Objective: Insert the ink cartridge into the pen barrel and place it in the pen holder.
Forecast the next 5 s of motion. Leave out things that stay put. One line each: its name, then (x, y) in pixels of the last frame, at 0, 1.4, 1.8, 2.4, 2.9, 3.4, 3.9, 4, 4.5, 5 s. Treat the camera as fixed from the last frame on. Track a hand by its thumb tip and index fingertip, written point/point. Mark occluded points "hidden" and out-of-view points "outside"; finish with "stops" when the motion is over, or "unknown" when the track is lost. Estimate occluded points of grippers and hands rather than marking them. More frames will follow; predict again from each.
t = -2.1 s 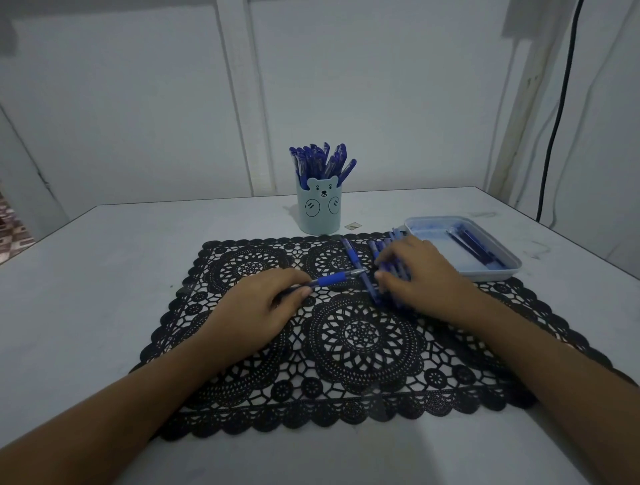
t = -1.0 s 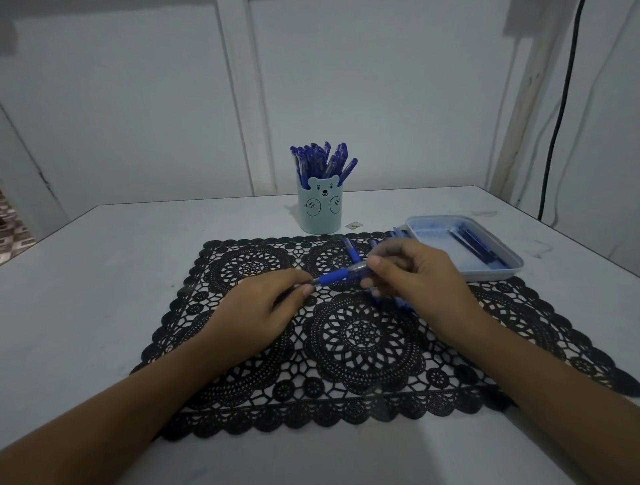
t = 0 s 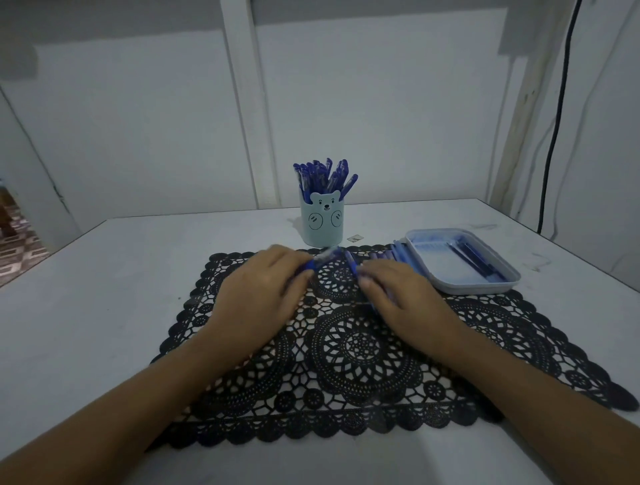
blue pen with clear barrel: (356, 270) (359, 273) (317, 263) (329, 303) (319, 299) (323, 297) (322, 302) (323, 302) (322, 301) (309, 289)
left hand: (311, 270)/(311, 260) (310, 187)/(316, 187) (320, 250)/(331, 263) (341, 309)/(337, 304) (324, 306)/(323, 302) (328, 306)/(331, 298) (331, 306)/(334, 301) (330, 307)/(334, 301) (331, 308)/(334, 302) (317, 292)/(320, 287)
right hand: (352, 277)/(350, 267) (369, 306)/(383, 303) (339, 296)/(351, 305) (362, 315)/(353, 310) (349, 300)/(356, 296) (342, 290)/(361, 313) (346, 306)/(348, 299) (344, 303)/(350, 295) (351, 297)/(347, 298) (367, 307)/(357, 301)

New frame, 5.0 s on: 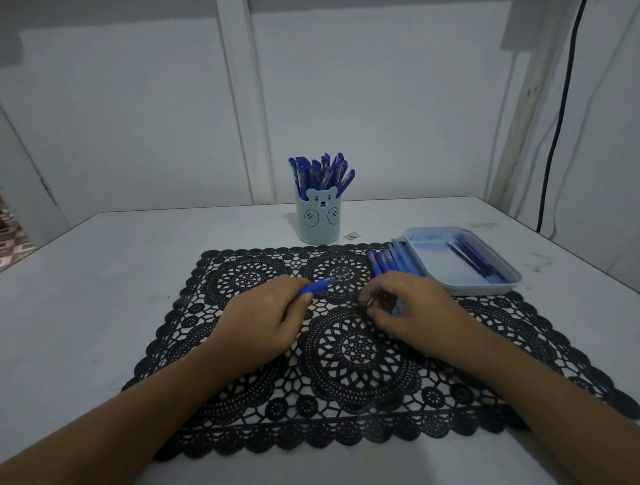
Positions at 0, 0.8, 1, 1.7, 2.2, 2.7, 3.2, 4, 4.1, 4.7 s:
dark blue ink cartridge: hidden hidden hidden hidden hidden (465, 254) (458, 205) (404, 251) (405, 252) (369, 259)
left hand: (312, 293)/(315, 287) (319, 303)/(323, 296) (321, 304)/(325, 298) (305, 286)/(309, 275) (307, 285)/(310, 280) (309, 288)/(309, 287) (316, 299)/(321, 288) (321, 298)/(328, 288) (319, 297)/(328, 288) (317, 292)/(325, 289)
right hand: (364, 308)/(354, 302) (345, 285)/(341, 278) (351, 283)/(348, 286) (418, 287)/(426, 282) (485, 252)/(484, 254) (484, 268)/(483, 269) (454, 232)/(453, 233) (370, 262)/(375, 262) (370, 264)/(374, 265) (374, 250)/(367, 249)

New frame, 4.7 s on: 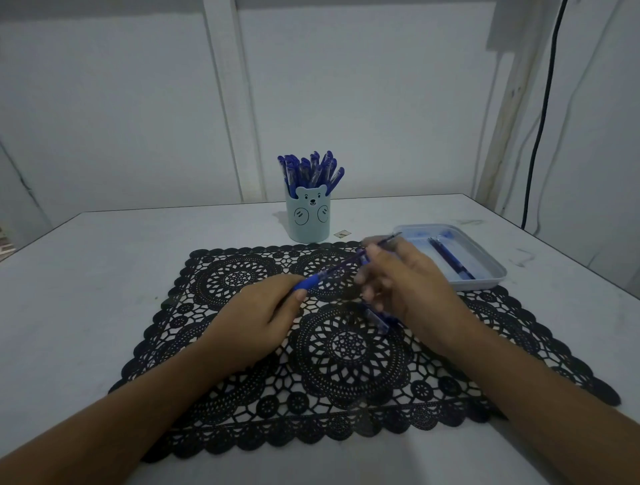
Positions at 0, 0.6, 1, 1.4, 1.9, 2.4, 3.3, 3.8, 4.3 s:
blue pen with clear barrel: (295, 289) (296, 291) (299, 295) (303, 301) (305, 303) (307, 306) (296, 294) (303, 300) (313, 306)
blue pen cap: (376, 320) (376, 320) (376, 320) hidden hidden hidden (370, 312) (365, 288) (342, 302)
silver pen tip: hidden hidden (347, 277) (340, 290) (347, 291) (343, 288) (336, 282) (343, 292) hidden
dark blue ink cartridge: (358, 256) (330, 276) hidden hidden hidden hidden hidden hidden hidden
left hand: (307, 290)/(315, 287) (307, 294)/(316, 285) (309, 298)/(318, 288) (314, 306)/(322, 295) (315, 307)/(322, 298) (318, 310)/(325, 298) (309, 296)/(311, 288) (315, 302)/(319, 293) (317, 307)/(319, 305)
right hand: (363, 247)/(357, 246) (343, 311)/(335, 305) (347, 276)/(341, 269) (339, 280)/(339, 295) (334, 292)/(335, 295) (335, 292)/(338, 302) (354, 313)/(359, 302) (346, 284)/(338, 286) (332, 299)/(323, 296)

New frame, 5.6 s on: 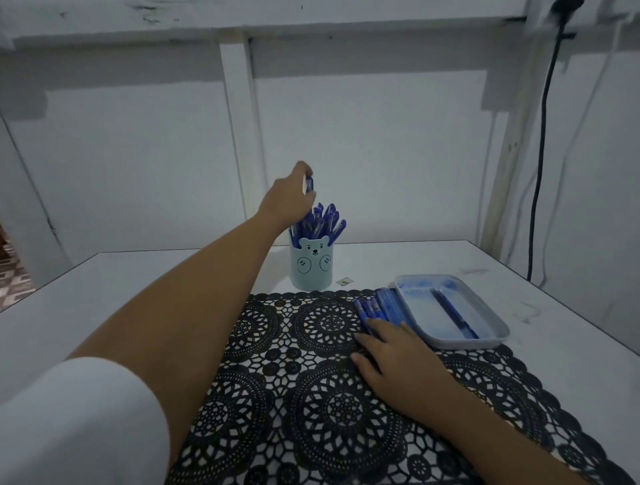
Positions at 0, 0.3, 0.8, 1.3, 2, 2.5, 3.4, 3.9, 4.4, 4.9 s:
blue pen with clear barrel: (365, 319) (365, 319) (357, 326) (280, 315) (304, 375) (288, 359) (299, 370) (299, 371) (295, 366) (288, 358)
left hand: (311, 188)/(310, 177) (310, 193)/(308, 202) (296, 312)/(308, 309) (290, 312)/(297, 324) (314, 369)/(312, 361) (299, 359)/(298, 353) (302, 367)/(312, 359) (306, 369)/(315, 361) (303, 365)/(313, 352) (295, 356)/(307, 340)
right hand: (347, 347)/(345, 322) (372, 366)/(392, 356) (359, 329)/(374, 336) (325, 340)/(330, 334) (324, 377)/(336, 380) (339, 357)/(335, 332) (326, 360)/(331, 367) (325, 349)/(332, 365) (335, 351)/(333, 347) (334, 379)/(327, 365)

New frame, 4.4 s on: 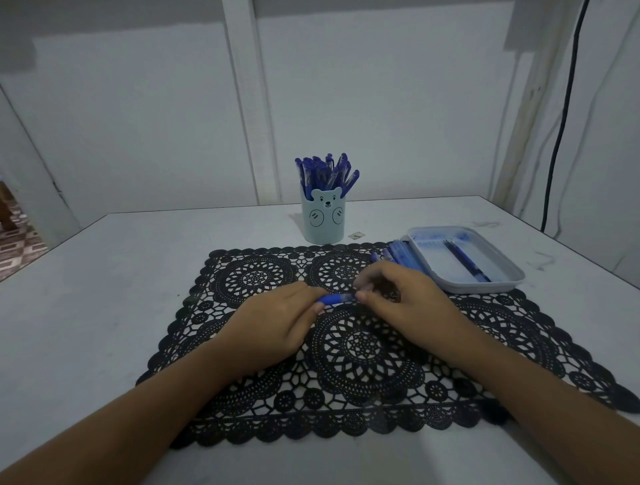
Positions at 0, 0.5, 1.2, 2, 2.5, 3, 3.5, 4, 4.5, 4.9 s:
blue pen with clear barrel: (319, 300) (312, 293) (303, 288) (296, 289) (297, 292) (301, 291) (314, 294) (310, 288) stops
empty clear ink cartridge: hidden hidden (366, 269) (421, 260) hidden hidden hidden hidden hidden hidden
blue ink cartridge: hidden hidden hidden hidden (461, 255) (447, 222) (401, 256) stops
left hand: (324, 304)/(332, 295) (316, 296)/(325, 285) (311, 289)/(316, 278) (303, 288)/(312, 278) (307, 288)/(314, 278) (309, 294)/(318, 281) (320, 298)/(331, 286) (318, 289)/(329, 283) stops
right hand: (355, 292)/(353, 287) (353, 318)/(345, 306) (399, 254)/(398, 254) (441, 245)/(445, 248) (482, 266)/(488, 258) (450, 225)/(447, 232) (372, 264)/(373, 262) (379, 255)/(381, 257) (376, 257)/(378, 256) (375, 260)/(373, 259)

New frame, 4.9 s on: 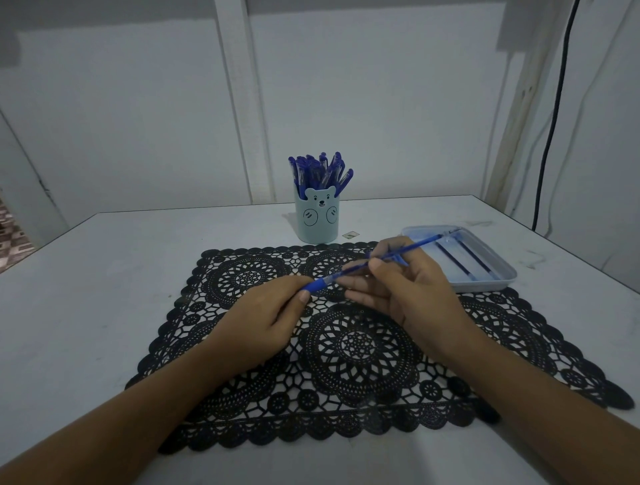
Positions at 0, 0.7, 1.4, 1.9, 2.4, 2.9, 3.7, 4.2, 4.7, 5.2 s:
blue pen with clear barrel: (302, 291) (302, 290) (306, 294) (312, 300) (315, 305) (319, 307) (309, 298) (309, 299) (313, 306) (305, 302)
blue pen cap: (387, 310) (387, 310) hidden hidden hidden hidden (384, 299) (369, 283) (350, 298) (339, 295)
blue ink cartridge: (394, 253) (359, 266) (338, 284) hidden hidden hidden hidden hidden hidden hidden
left hand: (311, 292)/(322, 284) (310, 290)/(321, 283) (313, 296)/(323, 286) (319, 304)/(329, 293) (322, 306)/(331, 296) (323, 308)/(331, 299) (317, 301)/(325, 288) (318, 302)/(325, 289) (320, 307)/(329, 300) (329, 308)/(334, 285)
right hand: (369, 260)/(368, 258) (392, 243)/(385, 250) (350, 305)/(342, 300) (343, 290)/(337, 285) (342, 291)/(347, 306) (342, 292)/(348, 305) (366, 298)/(369, 284) (361, 284)/(345, 273) (343, 301)/(336, 295) (334, 298)/(331, 280)

